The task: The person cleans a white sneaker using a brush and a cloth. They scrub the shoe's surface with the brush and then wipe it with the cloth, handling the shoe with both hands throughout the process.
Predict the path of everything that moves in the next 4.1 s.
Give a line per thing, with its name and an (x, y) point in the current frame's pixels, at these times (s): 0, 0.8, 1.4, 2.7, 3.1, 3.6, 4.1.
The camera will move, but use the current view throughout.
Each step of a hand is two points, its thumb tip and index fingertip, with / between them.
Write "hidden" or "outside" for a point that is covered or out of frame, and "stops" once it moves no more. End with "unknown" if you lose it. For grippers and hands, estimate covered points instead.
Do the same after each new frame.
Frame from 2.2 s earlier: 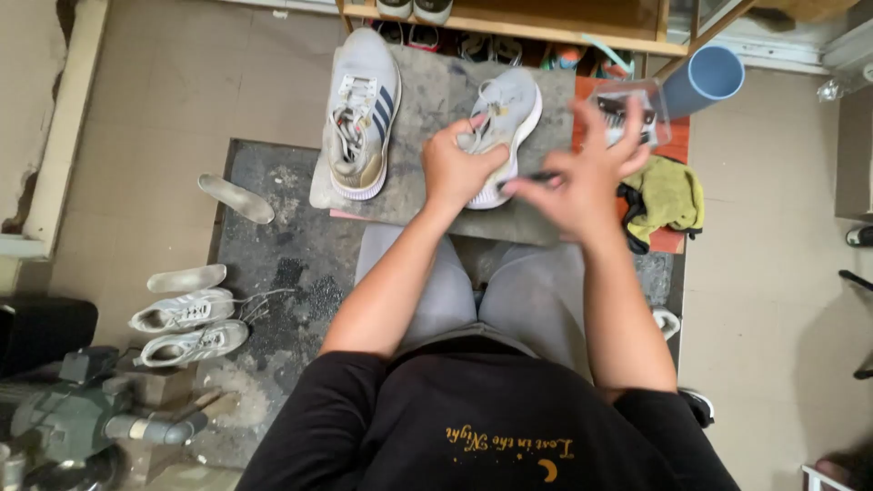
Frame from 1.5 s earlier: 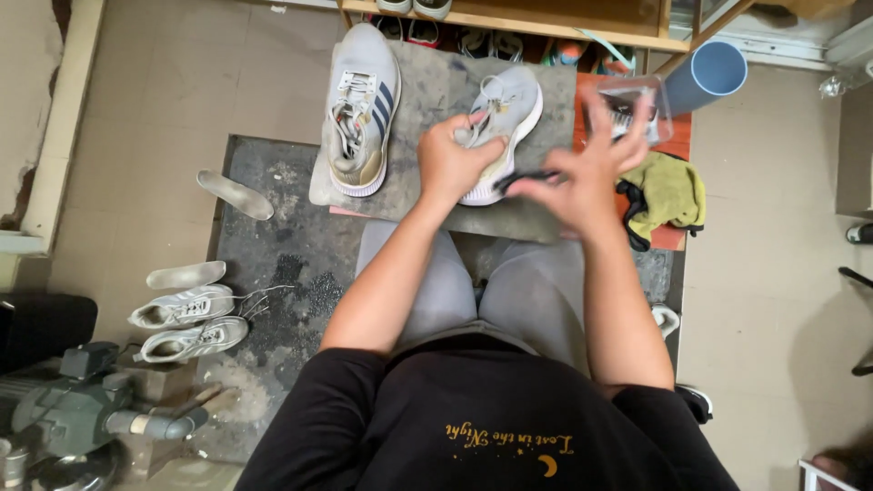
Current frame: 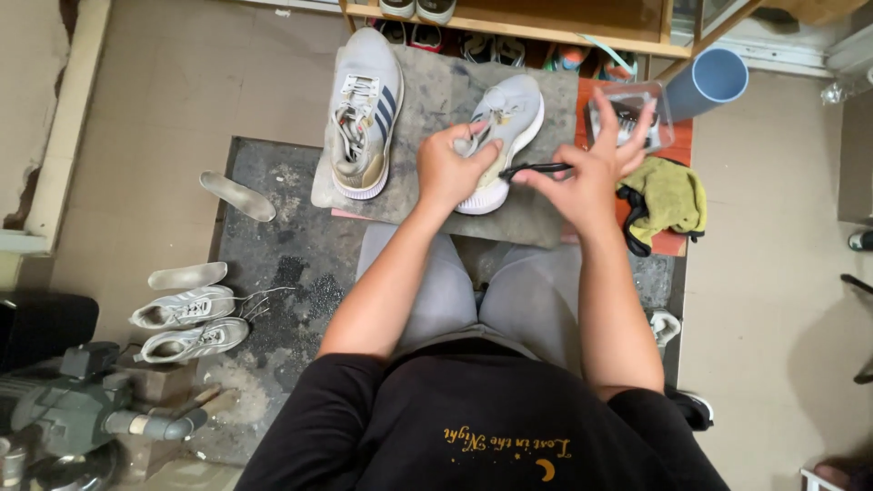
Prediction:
black long-handled brush: (537, 169) (511, 197) (521, 180) (533, 168) (512, 198) (511, 194) (526, 181)
left hand: (496, 143)/(486, 128) (499, 146)/(484, 154) (492, 145)/(469, 166) (488, 149)/(472, 161) (489, 145)/(474, 158) (484, 137)/(474, 150) (477, 136)/(468, 149)
right hand: (515, 170)/(561, 183) (483, 206)/(522, 190) (497, 192)/(527, 181) (500, 180)/(540, 164) (482, 209)/(526, 196) (480, 200)/(528, 194) (500, 187)/(550, 184)

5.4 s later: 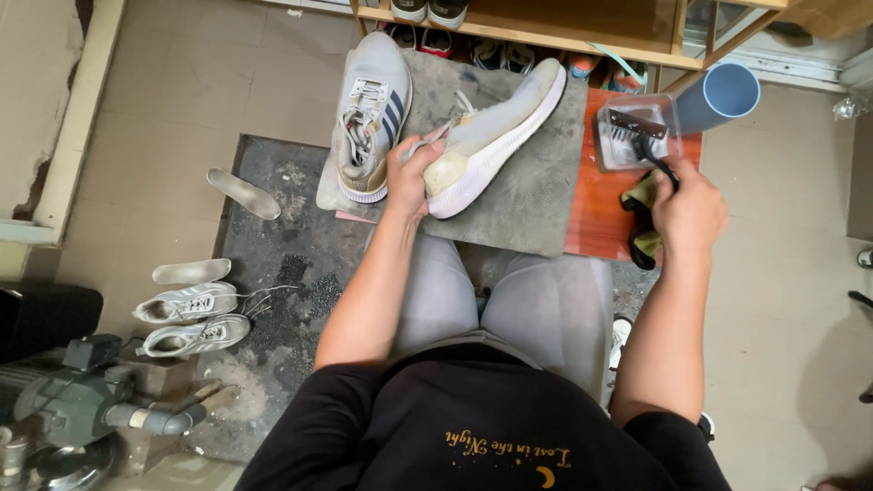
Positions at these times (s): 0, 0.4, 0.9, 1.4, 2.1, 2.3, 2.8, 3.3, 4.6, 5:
black long-handled brush: (659, 164) (639, 157) (668, 145) (667, 150) (638, 159) (636, 159) (563, 156) (548, 165) (496, 207) (519, 193)
right hand: (662, 175)/(668, 163) (649, 164)/(639, 151) (675, 158)/(677, 144) (669, 172)/(676, 144) (648, 189)/(646, 165) (643, 189)/(643, 165) (582, 181)/(581, 167) (566, 194)/(572, 183) (512, 230)/(515, 221) (539, 209)/(543, 206)

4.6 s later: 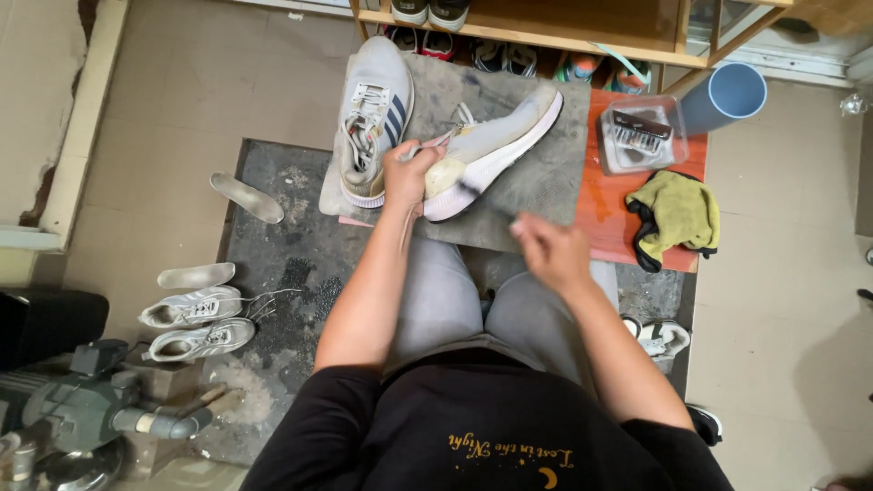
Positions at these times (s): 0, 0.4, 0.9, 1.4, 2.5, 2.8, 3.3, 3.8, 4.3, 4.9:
black long-handled brush: (496, 207) (519, 193) (504, 204) (509, 203) (502, 190) (498, 192) (522, 163) (529, 159) (501, 181) (659, 166)
left hand: (437, 146)/(428, 153) (438, 147)/(428, 156) (444, 139)/(432, 147) (441, 141)/(432, 144) (447, 144)/(436, 151) (447, 146)/(436, 154) (445, 140)/(443, 155) (449, 136)/(460, 155) (454, 138)/(466, 150) (454, 160)/(465, 157)
right hand: (513, 230)/(516, 221) (540, 209)/(544, 206) (529, 210)/(545, 224) (527, 203)/(555, 217) (520, 203)/(538, 207) (514, 201)/(533, 209) (540, 169)/(556, 189) (550, 166)/(568, 185) (516, 188)/(537, 206) (671, 174)/(678, 186)

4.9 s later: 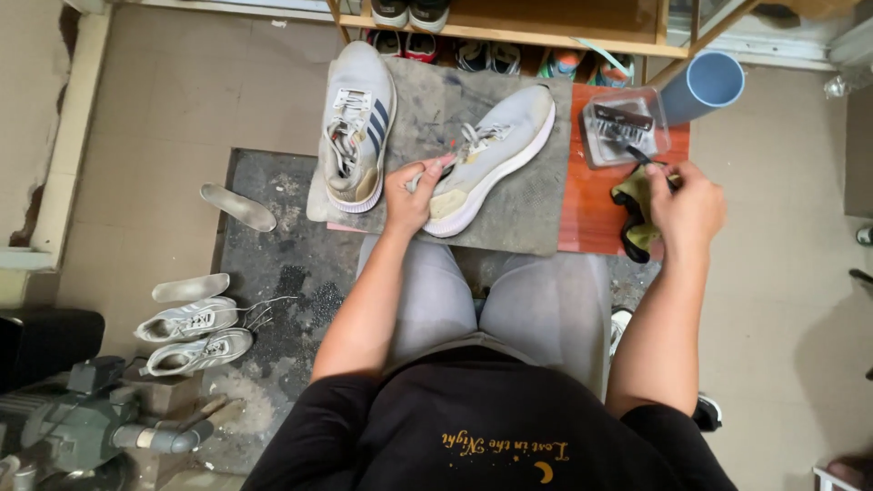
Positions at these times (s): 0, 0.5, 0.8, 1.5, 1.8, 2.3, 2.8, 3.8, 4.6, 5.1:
black long-handled brush: (642, 160) (649, 148) (513, 175) (531, 151) (535, 147) (514, 168) (499, 186) (540, 141) (511, 157) (494, 173)
left hand: (438, 164)/(449, 160) (429, 163)/(441, 159) (435, 154)/(442, 172) (444, 157)/(445, 173) (442, 168)/(439, 187) stops
right hand: (654, 167)/(661, 179) (658, 153)/(668, 167) (541, 182)/(547, 175) (546, 167)/(552, 174) (549, 164)/(553, 173) (530, 184)/(545, 192) (514, 196)/(539, 206) (561, 142)/(576, 141) (529, 156)/(539, 162) (507, 171)/(522, 177)

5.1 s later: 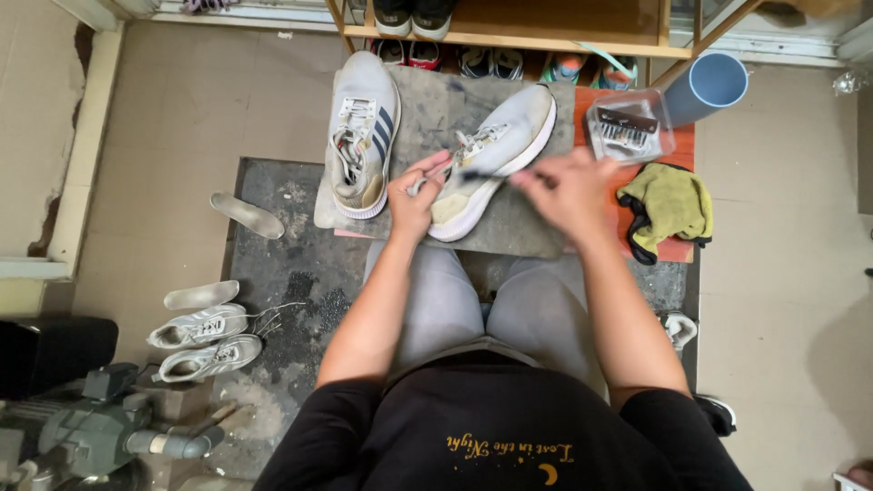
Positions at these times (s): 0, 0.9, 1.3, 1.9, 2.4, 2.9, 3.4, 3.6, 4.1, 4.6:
white sneaker with blue stripes: (491, 158) (496, 161) (495, 174) (496, 172) (495, 172) (500, 171) (495, 176) (491, 175) (485, 153) (485, 149)
black long-handled brush: (499, 176) (540, 149) (578, 150) (531, 179) (533, 166) (622, 181) (581, 200) stops
yellow-green and dark gray cloth: (667, 207) (667, 207) (667, 207) (667, 207) (667, 207) (667, 207) (667, 207) (663, 201) (651, 202) (679, 174)
left hand: (445, 177)/(439, 194) (453, 181)/(437, 204) (455, 201)/(427, 215) (473, 215)/(476, 197) (472, 214)/(476, 195) (471, 222)/(477, 184) (472, 215)/(418, 174) (468, 224)/(409, 165) (459, 171)/(425, 161) (449, 167)/(420, 166)
right hand: (512, 173)/(527, 179) (553, 164)/(576, 177) (589, 169)/(600, 177) (544, 196)/(543, 186) (539, 179)/(549, 188) (608, 190)/(620, 185) (611, 204)/(631, 179) (669, 214)/(709, 193) (683, 205)/(686, 203) (707, 172)/(740, 162)

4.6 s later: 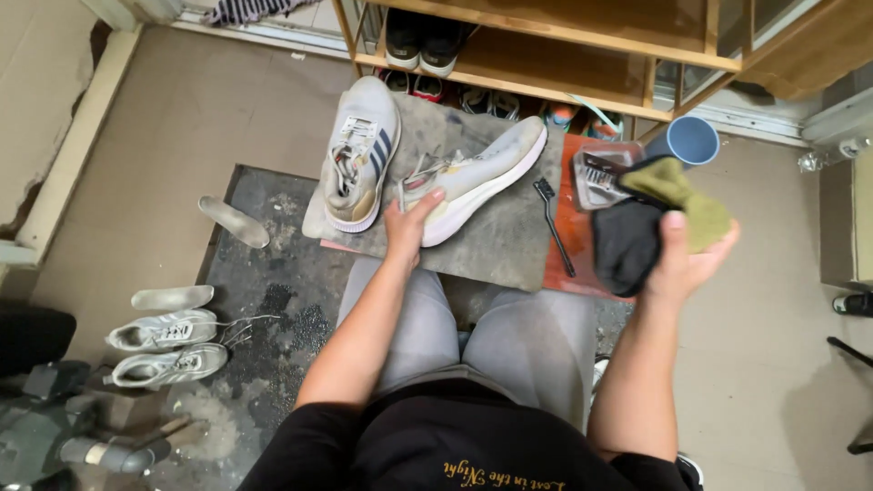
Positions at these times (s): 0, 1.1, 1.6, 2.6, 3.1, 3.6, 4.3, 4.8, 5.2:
white sneaker with blue stripes: (475, 179) (466, 184) (468, 175) (458, 161) (453, 157) (458, 160) (463, 164) stops
yellow-green and dark gray cloth: (652, 221) (518, 153) (565, 211) (576, 210) (487, 243) (490, 228) (491, 225) (484, 229) (485, 232)
left hand: (439, 192)/(412, 189) (433, 197)/(426, 199) (413, 187)/(405, 188) (423, 183)/(408, 196) (415, 178)/(409, 201) (422, 182)/(414, 206) (422, 188)/(420, 207) stops
right hand: (676, 220)/(707, 215) (518, 154)/(535, 121) (601, 176)/(594, 160) (640, 184)/(617, 139) (450, 221)/(451, 230) (478, 189)/(473, 195) (486, 182)/(477, 188) (475, 193)/(463, 201) (475, 199)/(461, 205)

